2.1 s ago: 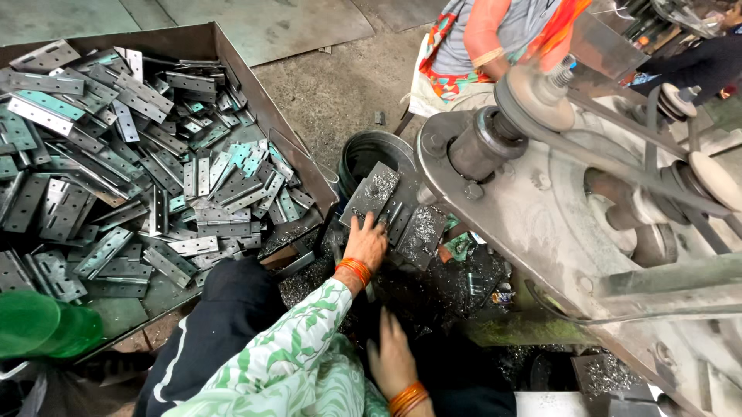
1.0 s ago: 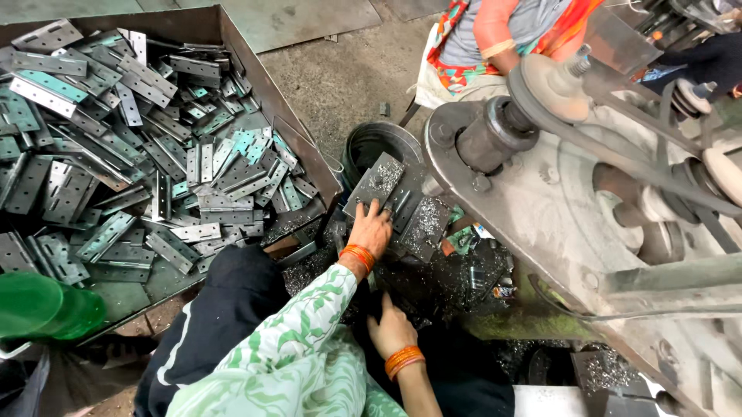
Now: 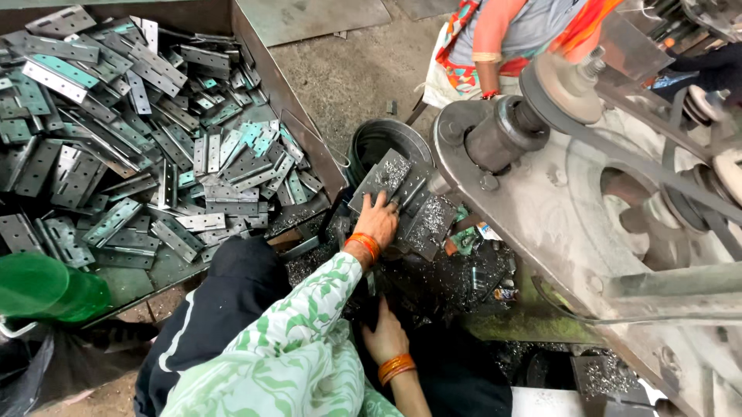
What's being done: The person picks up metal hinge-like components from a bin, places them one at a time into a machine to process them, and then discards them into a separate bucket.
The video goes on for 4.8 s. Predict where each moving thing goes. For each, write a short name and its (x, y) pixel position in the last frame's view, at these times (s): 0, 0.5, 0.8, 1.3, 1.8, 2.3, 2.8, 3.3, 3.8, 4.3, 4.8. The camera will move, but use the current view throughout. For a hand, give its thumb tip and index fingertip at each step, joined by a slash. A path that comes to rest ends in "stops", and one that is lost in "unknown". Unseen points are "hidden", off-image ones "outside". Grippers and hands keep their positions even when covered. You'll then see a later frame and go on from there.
steel hinge: (202, 221) (202, 221) (202, 221) (206, 222) (210, 222) (214, 223) (386, 213) (395, 215) (404, 201) (408, 196) (409, 194)
machine lever with black grip: (371, 285) (368, 291) (362, 285) (357, 285) (356, 285) (359, 280) (363, 275) (373, 274) (371, 285) (377, 284) (380, 275)
left hand: (391, 222)/(392, 215) (398, 216)/(399, 210) (313, 214)/(317, 196) (212, 234)/(217, 224) (210, 241)/(222, 224) (219, 236)/(232, 223) (352, 221)/(370, 213) (375, 245)/(380, 232) (387, 237)/(388, 230) (394, 224)/(395, 217) (395, 220)/(395, 215)
right hand: (364, 324)/(385, 293) (366, 328)/(388, 298) (365, 330)/(385, 292) (363, 334)/(378, 300) (362, 334)/(376, 301) (363, 329)/(376, 298) (356, 325)/(372, 291) (361, 321)/(383, 289) (360, 337)/(383, 295) (370, 332)/(390, 300) (378, 318)/(395, 287)

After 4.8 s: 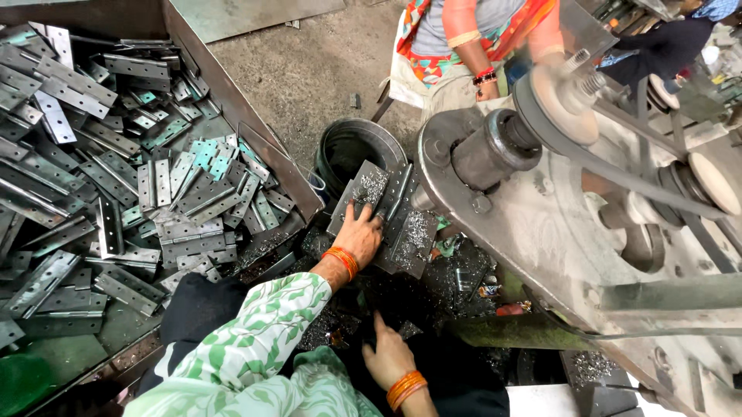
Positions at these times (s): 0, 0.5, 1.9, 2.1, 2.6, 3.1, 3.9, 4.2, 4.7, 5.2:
steel hinge: (387, 214) (389, 210) (388, 226) (378, 245) (377, 252) (400, 251) (384, 222) (389, 217) (390, 210) (396, 205)
machine lever with black grip: (363, 299) (362, 297) (363, 303) (359, 301) (364, 305) (364, 305) (354, 314) (364, 301) (361, 305) (362, 307)
left hand: (374, 239)/(373, 233) (375, 232)/(375, 224) (368, 265)/(366, 254) (355, 282)/(355, 273) (367, 256)/(373, 240) (355, 235)/(364, 213) (368, 251)/(371, 238) (374, 243)/(376, 231) (377, 237)/(376, 229) (378, 243)/(378, 232)
right hand: (365, 348)/(380, 310) (366, 345)/(379, 309) (359, 348)/(378, 311) (357, 347)/(376, 310) (394, 297)/(418, 268) (415, 269)/(423, 256) (346, 364)/(366, 325) (369, 348)/(382, 314) (364, 355)/(379, 318) (361, 359)/(379, 320)

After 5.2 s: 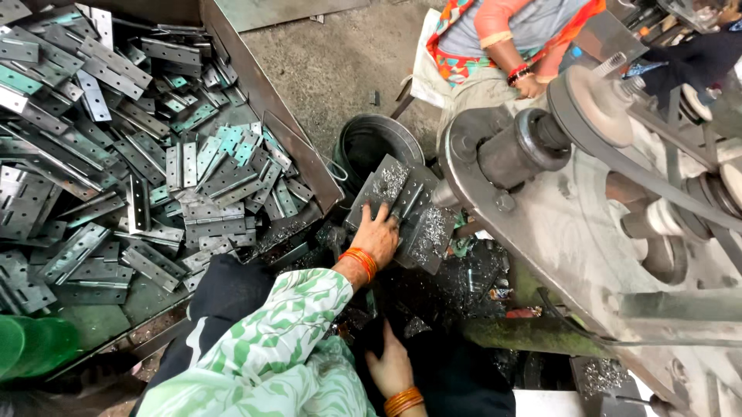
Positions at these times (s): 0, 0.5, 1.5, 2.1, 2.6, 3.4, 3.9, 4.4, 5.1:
steel hinge: (209, 253) (209, 253) (183, 253) (270, 191) (391, 234) (396, 223) (399, 219) (403, 216) (405, 207)
shiny steel hinge: (152, 265) (152, 265) (127, 272) (143, 278) stops
machine lever with black grip: (371, 301) (366, 311) (350, 300) (351, 296) (367, 300) (365, 308) (359, 316) (368, 306) (355, 317)
left hand: (391, 239)/(391, 228) (397, 235)/(397, 222) (189, 272)/(194, 250) (262, 217)/(278, 187) (382, 273)/(394, 259) (381, 255)/(382, 243) (382, 253)/(385, 240) (389, 243)/(390, 233) (386, 234)/(385, 227)
right hand: (368, 351)/(387, 314) (358, 362)/(379, 325) (364, 351)/(380, 318) (362, 350)/(379, 315) (363, 346)/(382, 311) (359, 354)/(379, 315) (356, 363)/(374, 324) (368, 352)/(385, 315) (343, 369)/(368, 325)

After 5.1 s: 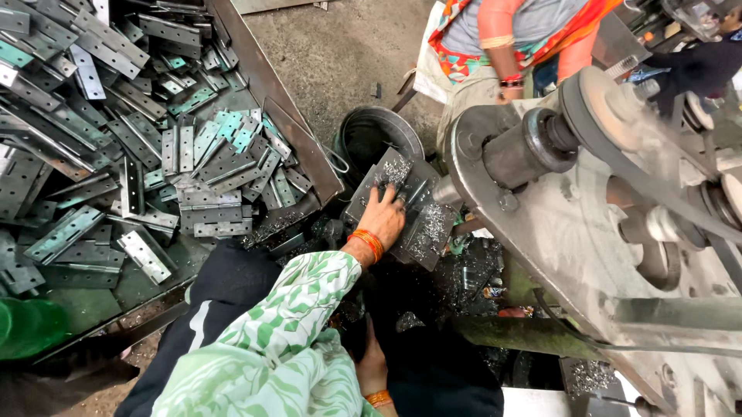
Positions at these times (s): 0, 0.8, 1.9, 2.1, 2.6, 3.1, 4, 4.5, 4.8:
steel hinge: (416, 195) (421, 188) (403, 242) (401, 240) (406, 227) (405, 217) (416, 209) (419, 196) (415, 196)
machine lever with black grip: (361, 302) (368, 296) (377, 291) (377, 291) (377, 290) (377, 288) (370, 304) (371, 298) (376, 286)
left hand: (396, 222)/(395, 214) (404, 217)/(405, 206) (389, 257)/(400, 241) (397, 246)/(402, 233) (387, 230)/(394, 211) (388, 245)/(389, 232) (395, 230)/(396, 222) (397, 222)/(399, 213) (393, 229)/(395, 219)
right hand: (346, 353)/(372, 312) (352, 339)/(375, 306) (390, 305)/(413, 276) (408, 283)/(434, 257) (414, 258)/(420, 236) (374, 330)/(394, 296) (354, 345)/(378, 311) (364, 344)/(381, 310) (374, 334)/(392, 298)

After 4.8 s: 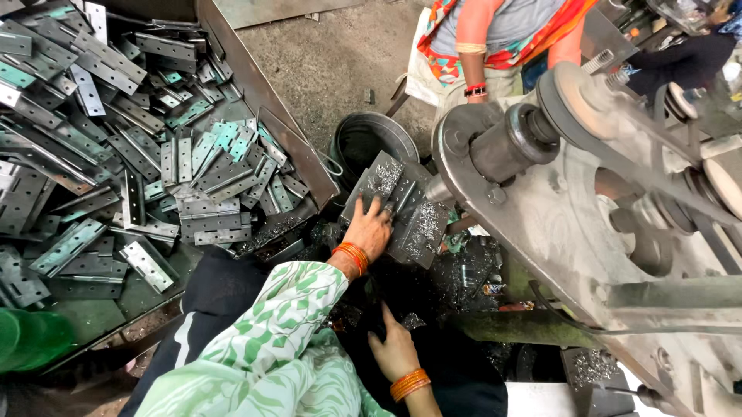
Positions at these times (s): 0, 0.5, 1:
steel hinge: (403, 199) (406, 199) (415, 189)
right hand: (370, 337)/(386, 300) (355, 346)/(377, 309) (344, 343)/(366, 308)

